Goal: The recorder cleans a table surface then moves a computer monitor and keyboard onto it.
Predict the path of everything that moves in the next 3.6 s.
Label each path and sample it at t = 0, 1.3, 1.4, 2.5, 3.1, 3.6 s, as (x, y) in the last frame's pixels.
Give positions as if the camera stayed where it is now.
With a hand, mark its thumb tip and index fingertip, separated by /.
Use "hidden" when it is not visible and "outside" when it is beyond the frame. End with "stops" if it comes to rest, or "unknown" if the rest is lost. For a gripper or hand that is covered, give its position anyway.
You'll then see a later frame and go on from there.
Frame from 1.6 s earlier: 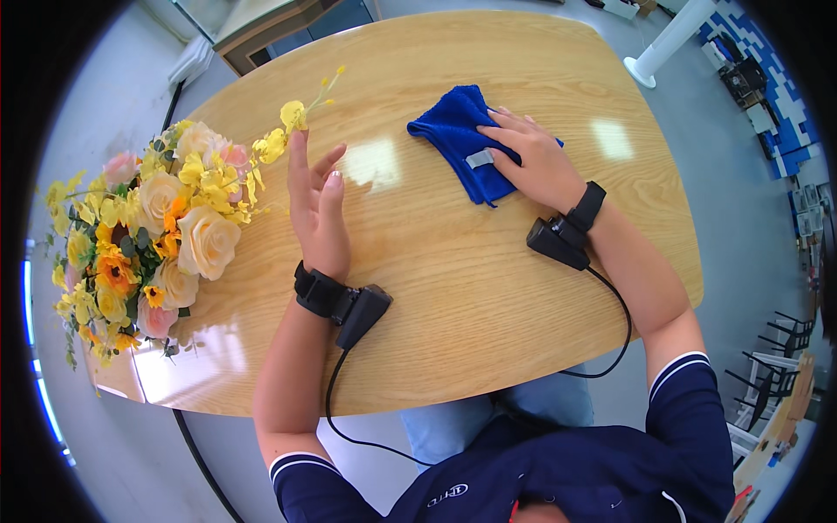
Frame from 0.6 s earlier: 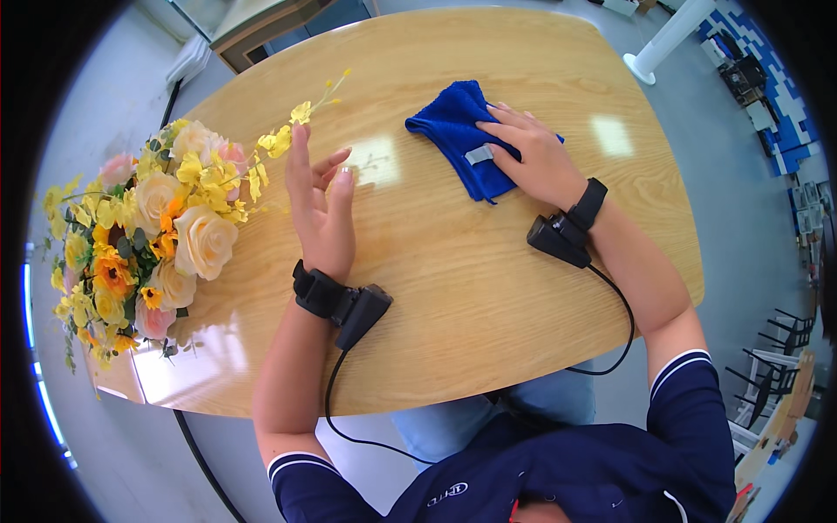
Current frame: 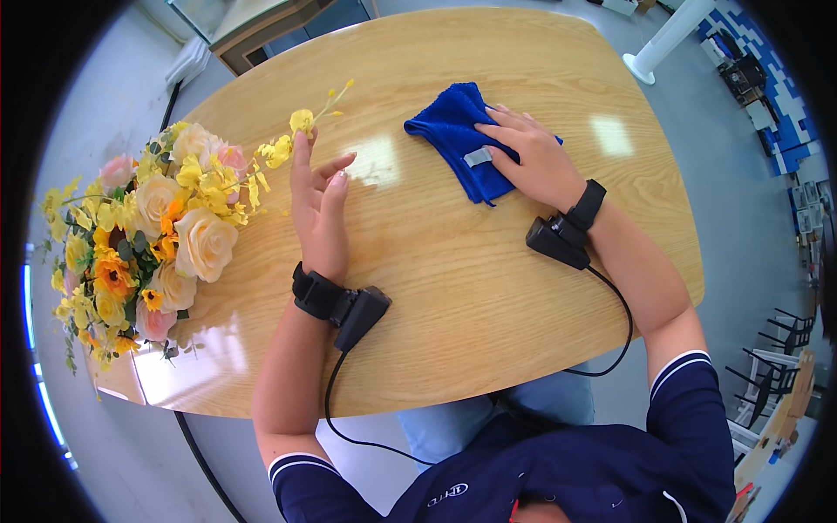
blue cleaning cloth: hidden (446, 212) (447, 210) (455, 216) (493, 115) (445, 222)
left hand: (340, 171)/(303, 125) (347, 181)/(309, 124) (348, 181)/(311, 122) (394, 185)/(409, 170) (396, 184)/(406, 166) (389, 182)/(390, 156)

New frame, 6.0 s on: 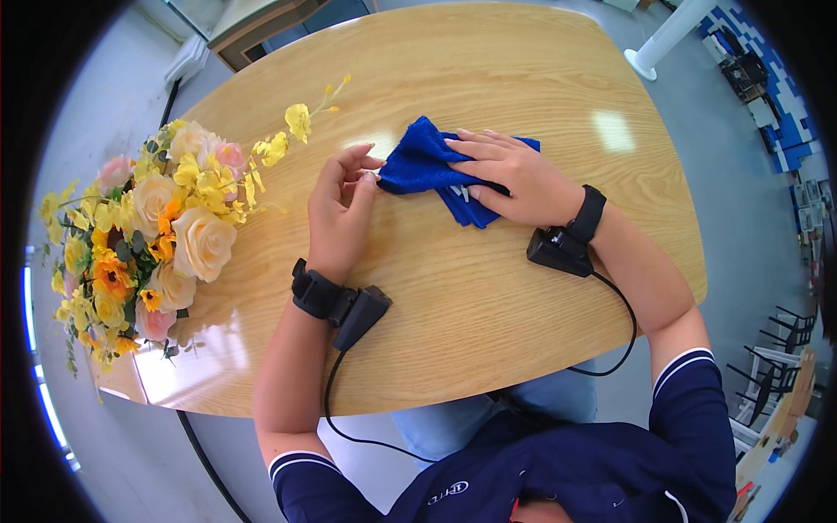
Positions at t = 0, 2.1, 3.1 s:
blue cleaning cloth: (447, 170) (448, 233) (472, 137)
right hand: (477, 185)/(458, 163) (470, 231)/(455, 223) (497, 141)/(479, 124)

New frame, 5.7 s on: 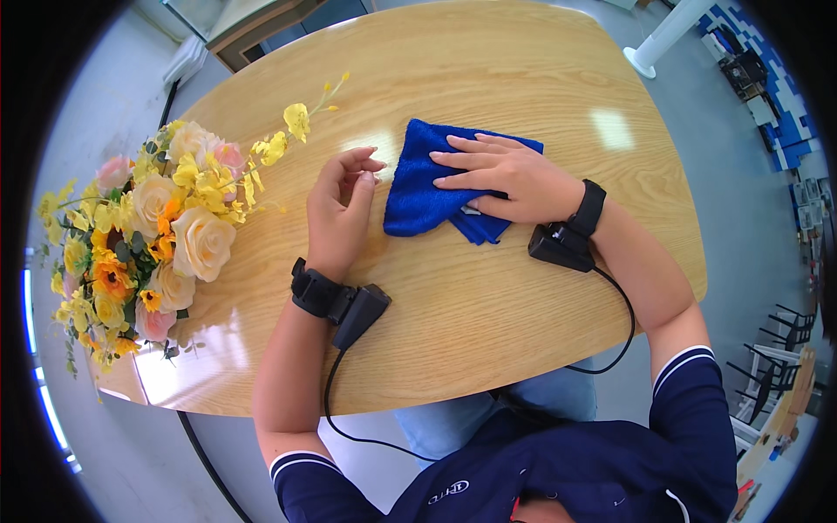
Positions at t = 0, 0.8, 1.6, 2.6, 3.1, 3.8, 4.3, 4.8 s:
blue cleaning cloth: (452, 179) (449, 183) (474, 139) (471, 139) (443, 227) (480, 126) (453, 204) (478, 130)
left hand: (368, 172)/(371, 148) (366, 173)/(369, 149) (367, 174)/(372, 151) (358, 189)/(364, 167) stops
right hand: (483, 198)/(442, 181) (473, 192)/(444, 175) (481, 155)/(470, 130) (481, 157)/(471, 131) (481, 244)/(440, 238) (492, 143)/(480, 118) (488, 216)/(445, 205) (493, 148)/(476, 125)

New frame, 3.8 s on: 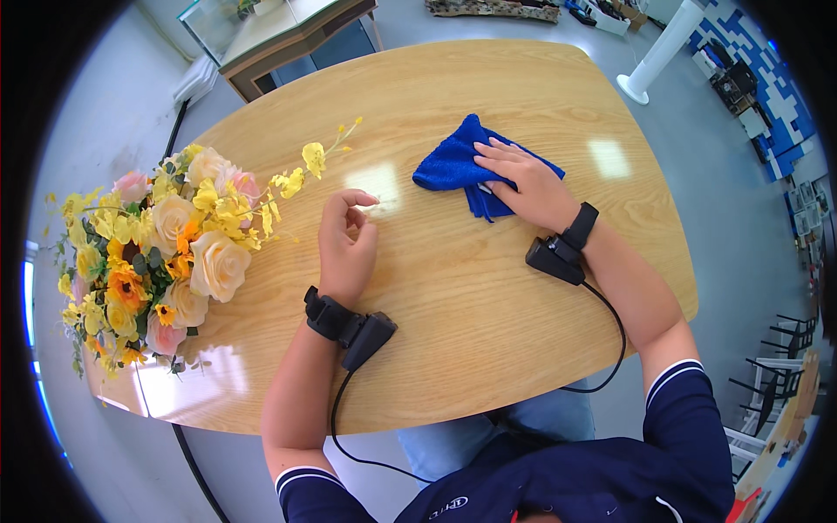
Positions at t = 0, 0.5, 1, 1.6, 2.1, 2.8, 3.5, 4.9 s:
blue cleaning cloth: (479, 163) (454, 238) (476, 168) (450, 252) (478, 168) (444, 280) (476, 168) (466, 188)
right hand: (490, 180)/(479, 156) (486, 248)/(447, 239) (491, 185)/(475, 163) (483, 262)/(444, 255) (491, 181)/(478, 159) (486, 285)/(446, 290) (494, 185)/(476, 161) (490, 199)/(464, 182)

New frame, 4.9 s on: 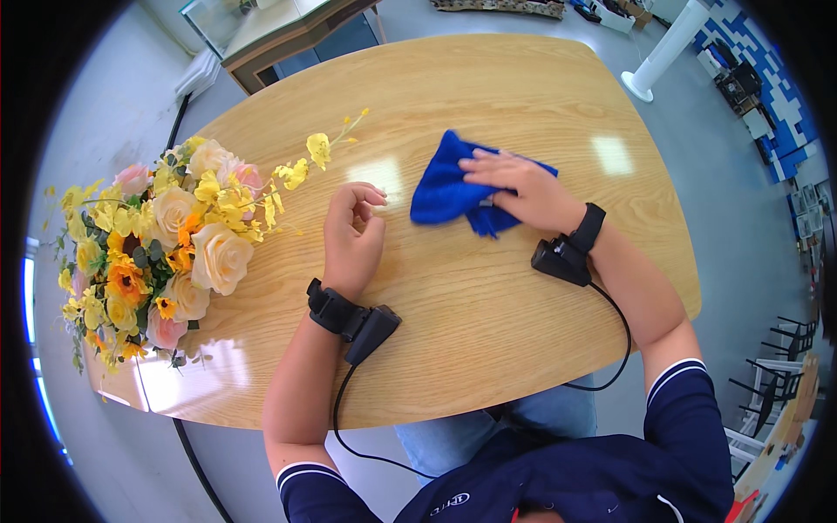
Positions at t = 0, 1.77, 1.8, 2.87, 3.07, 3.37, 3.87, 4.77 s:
blue cleaning cloth: (471, 182) (485, 158) (485, 159) (485, 158) (485, 158) (486, 157) (485, 161) (457, 249)
right hand: (495, 193)/(469, 175) (498, 171)/(488, 149) (498, 171)/(489, 149) unknown

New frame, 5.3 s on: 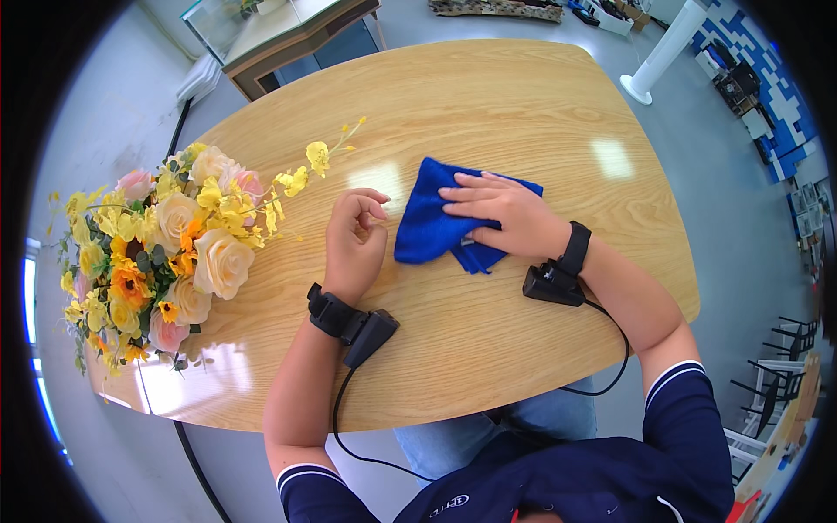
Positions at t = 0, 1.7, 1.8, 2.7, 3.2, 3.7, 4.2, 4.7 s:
blue cleaning cloth: (456, 212) (454, 244) (455, 243) (473, 179) (472, 179) (472, 181) (472, 181) (453, 248)
right hand: (475, 234)/(451, 210) (482, 256)/(446, 246) (482, 254)/(446, 244) (482, 193)/(472, 168) (480, 194)/(471, 171) (479, 197)/(470, 171) (480, 200)/(469, 173) (484, 261)/(444, 249)

